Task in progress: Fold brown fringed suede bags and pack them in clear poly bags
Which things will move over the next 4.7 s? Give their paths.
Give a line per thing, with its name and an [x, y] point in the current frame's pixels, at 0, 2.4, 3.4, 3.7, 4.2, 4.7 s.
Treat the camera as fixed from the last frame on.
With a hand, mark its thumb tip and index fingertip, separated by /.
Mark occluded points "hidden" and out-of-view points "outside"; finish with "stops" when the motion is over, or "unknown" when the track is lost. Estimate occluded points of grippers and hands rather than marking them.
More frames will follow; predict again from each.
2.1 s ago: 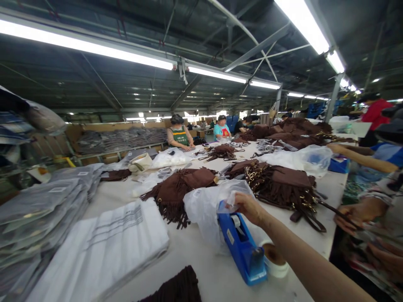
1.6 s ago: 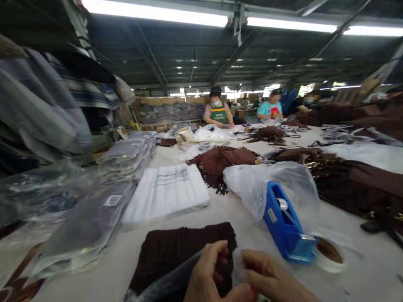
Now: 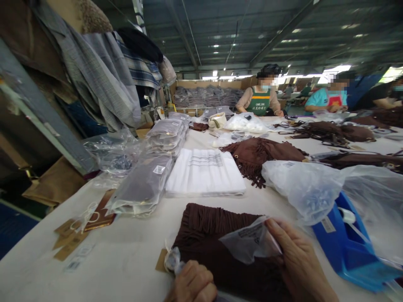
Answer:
brown fringed suede bag: [224, 256] [218, 220] stops
small clear plastic pouch with strap: [252, 242] [219, 222] stops
left hand: [208, 291]/[215, 291] [196, 199]/[200, 187] [203, 185]/[201, 185] [207, 183]/[208, 184] [207, 189]/[204, 178] [192, 182]/[195, 184]
right hand: [265, 220]/[261, 226] [254, 208]/[259, 211] [224, 180]/[229, 184] [226, 177]/[230, 181] [238, 179]/[234, 179] [245, 184]/[240, 184]

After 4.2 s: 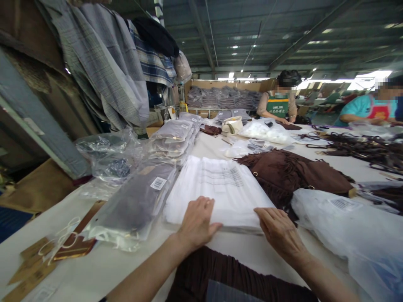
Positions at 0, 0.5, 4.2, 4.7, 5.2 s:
large clear printed poly bag: [217, 190] [223, 196] hidden hidden [240, 260]
left hand: [216, 222]/[213, 204] [197, 208]/[201, 209] unknown
right hand: [263, 216]/[255, 214] [274, 229]/[264, 225] unknown

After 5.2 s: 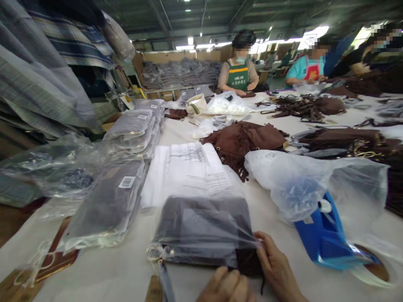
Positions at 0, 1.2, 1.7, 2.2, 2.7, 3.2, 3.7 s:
brown fringed suede bag: [207, 233] [205, 229] [203, 230] [203, 229] [195, 223] [195, 217] [210, 219]
large clear printed poly bag: [207, 216] [205, 214] [206, 214] [207, 213] [198, 207] [197, 206] [212, 204]
left hand: [240, 294]/[248, 293] [265, 281]/[268, 267] [252, 277]/[262, 266] [152, 262]/[151, 251] [156, 258]/[158, 251] [159, 260]/[166, 242] [166, 264]/[164, 256]
right hand: [257, 244]/[251, 236] [262, 255]/[253, 241] unknown

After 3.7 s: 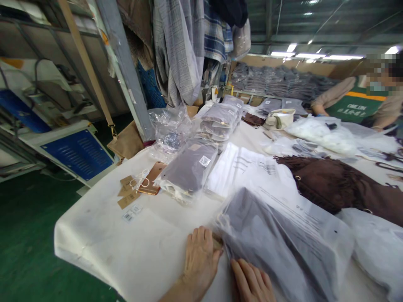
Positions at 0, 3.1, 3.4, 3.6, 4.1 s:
brown fringed suede bag: [277, 247] [280, 228] [290, 246] [286, 251] [282, 246]
large clear printed poly bag: [286, 235] [288, 224] [294, 239] [291, 240] [288, 237]
left hand: [215, 250]/[214, 241] [315, 219]/[307, 210] unknown

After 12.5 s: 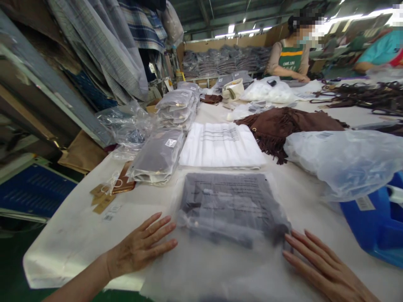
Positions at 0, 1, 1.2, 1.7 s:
large clear printed poly bag: [227, 231] [231, 221] [230, 216] [230, 213]
left hand: [159, 243]/[177, 244] [172, 222]/[173, 237] [173, 209]/[175, 216] [174, 209]/[172, 219]
right hand: [310, 273]/[285, 255] [300, 248]/[284, 240] [288, 226]/[284, 233] [287, 225]/[280, 216]

